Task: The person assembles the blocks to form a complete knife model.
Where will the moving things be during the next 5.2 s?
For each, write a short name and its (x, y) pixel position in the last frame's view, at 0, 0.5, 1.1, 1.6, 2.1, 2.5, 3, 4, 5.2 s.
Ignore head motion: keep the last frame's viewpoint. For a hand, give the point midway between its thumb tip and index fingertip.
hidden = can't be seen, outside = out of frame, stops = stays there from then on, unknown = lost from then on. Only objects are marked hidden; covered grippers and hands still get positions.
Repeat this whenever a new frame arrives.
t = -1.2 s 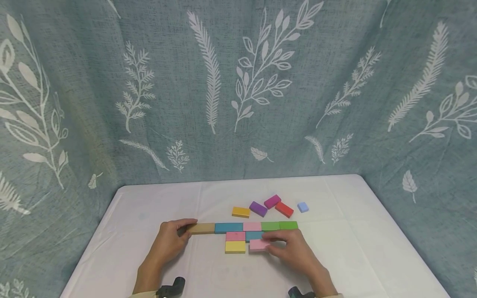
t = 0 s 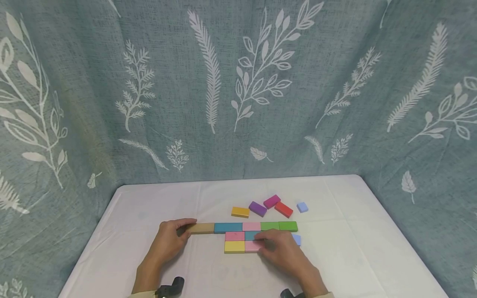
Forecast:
red rectangular block: (284, 209) (284, 209) (284, 209) (284, 210) (285, 209) (288, 211) (274, 225) (234, 256) (234, 258)
right hand: (246, 241) (269, 216) (281, 207) (279, 208) (280, 207) (283, 209) (271, 223) (231, 251) (226, 252)

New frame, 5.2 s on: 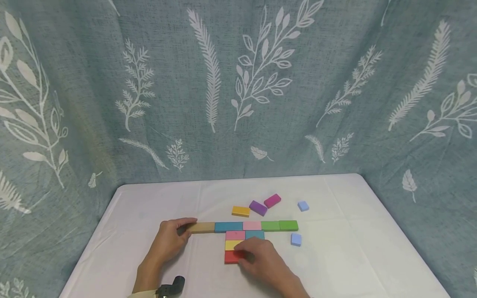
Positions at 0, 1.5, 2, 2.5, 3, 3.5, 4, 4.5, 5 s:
magenta rectangular block: (272, 200) (272, 200) (272, 200) (272, 200) (272, 200) (275, 199) (292, 217) (280, 244) (259, 254)
left hand: (186, 224) (217, 238) (229, 256) stops
right hand: (226, 251) (252, 212) (270, 195) (269, 192) (264, 195) (269, 197) (287, 215) (274, 240) (254, 250)

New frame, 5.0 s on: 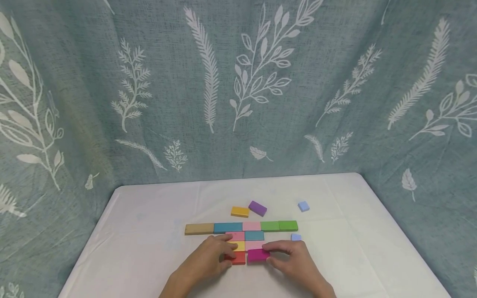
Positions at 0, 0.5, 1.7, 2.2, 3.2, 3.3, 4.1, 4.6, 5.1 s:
purple rectangular block: (258, 208) (258, 208) (258, 208) (258, 208) (258, 208) (258, 208) (262, 208) (290, 220) (289, 230)
left hand: (227, 259) (228, 259) (242, 257) stops
right hand: (254, 251) (250, 253) (259, 240) (273, 224) (256, 204) (254, 205) (257, 206) (284, 217) (283, 226)

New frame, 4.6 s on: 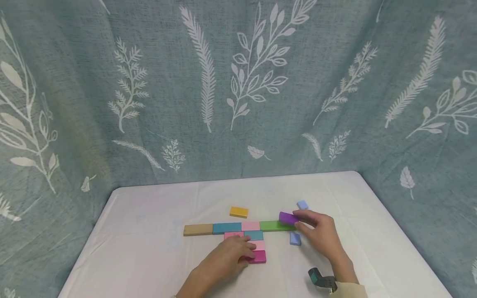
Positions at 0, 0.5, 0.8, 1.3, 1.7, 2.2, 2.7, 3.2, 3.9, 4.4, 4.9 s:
purple rectangular block: (288, 219) (288, 229) (279, 233) (272, 235) stops
orange-yellow rectangular block: (238, 212) (238, 212) (238, 212) (238, 212) (238, 212) (238, 212) (238, 212) (238, 212) (239, 212) (256, 214) (290, 228)
right hand: (282, 216) (281, 225) (273, 227) (266, 230) (265, 230) (264, 230) (253, 209) (238, 207) (235, 209) (252, 212) (285, 226)

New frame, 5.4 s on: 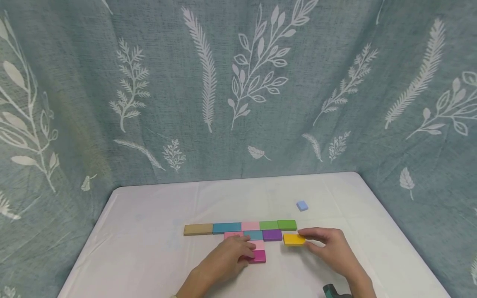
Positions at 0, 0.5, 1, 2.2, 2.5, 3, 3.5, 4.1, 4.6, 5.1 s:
orange-yellow rectangular block: (294, 240) (277, 243) (274, 246) stops
small light blue square block: (302, 205) (302, 205) (302, 205) (302, 205) (302, 205) (302, 205) (302, 205) (302, 206) (304, 211) (295, 226)
right hand: (289, 236) (272, 239) (268, 242) (265, 240) (277, 228) (295, 213) (295, 203) (292, 202) (296, 207) (285, 223)

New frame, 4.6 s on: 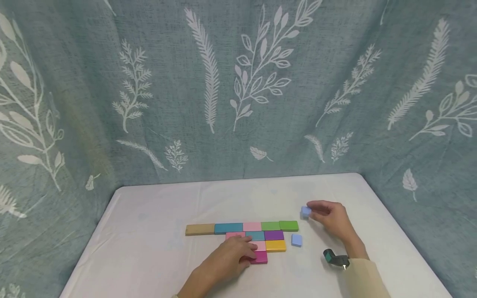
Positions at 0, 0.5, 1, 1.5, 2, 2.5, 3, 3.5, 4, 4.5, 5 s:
small light blue square block: (306, 212) (297, 227) (281, 245) (273, 256) stops
small light blue square block: (297, 240) (297, 240) (297, 240) (297, 240) (297, 240) (297, 240) (297, 240) (297, 240) (297, 240) (295, 238) (289, 235)
right hand: (298, 208) (287, 224) (272, 242) (264, 250) (262, 252) (261, 252) (285, 241) (304, 236) (289, 235) (285, 233) (278, 229)

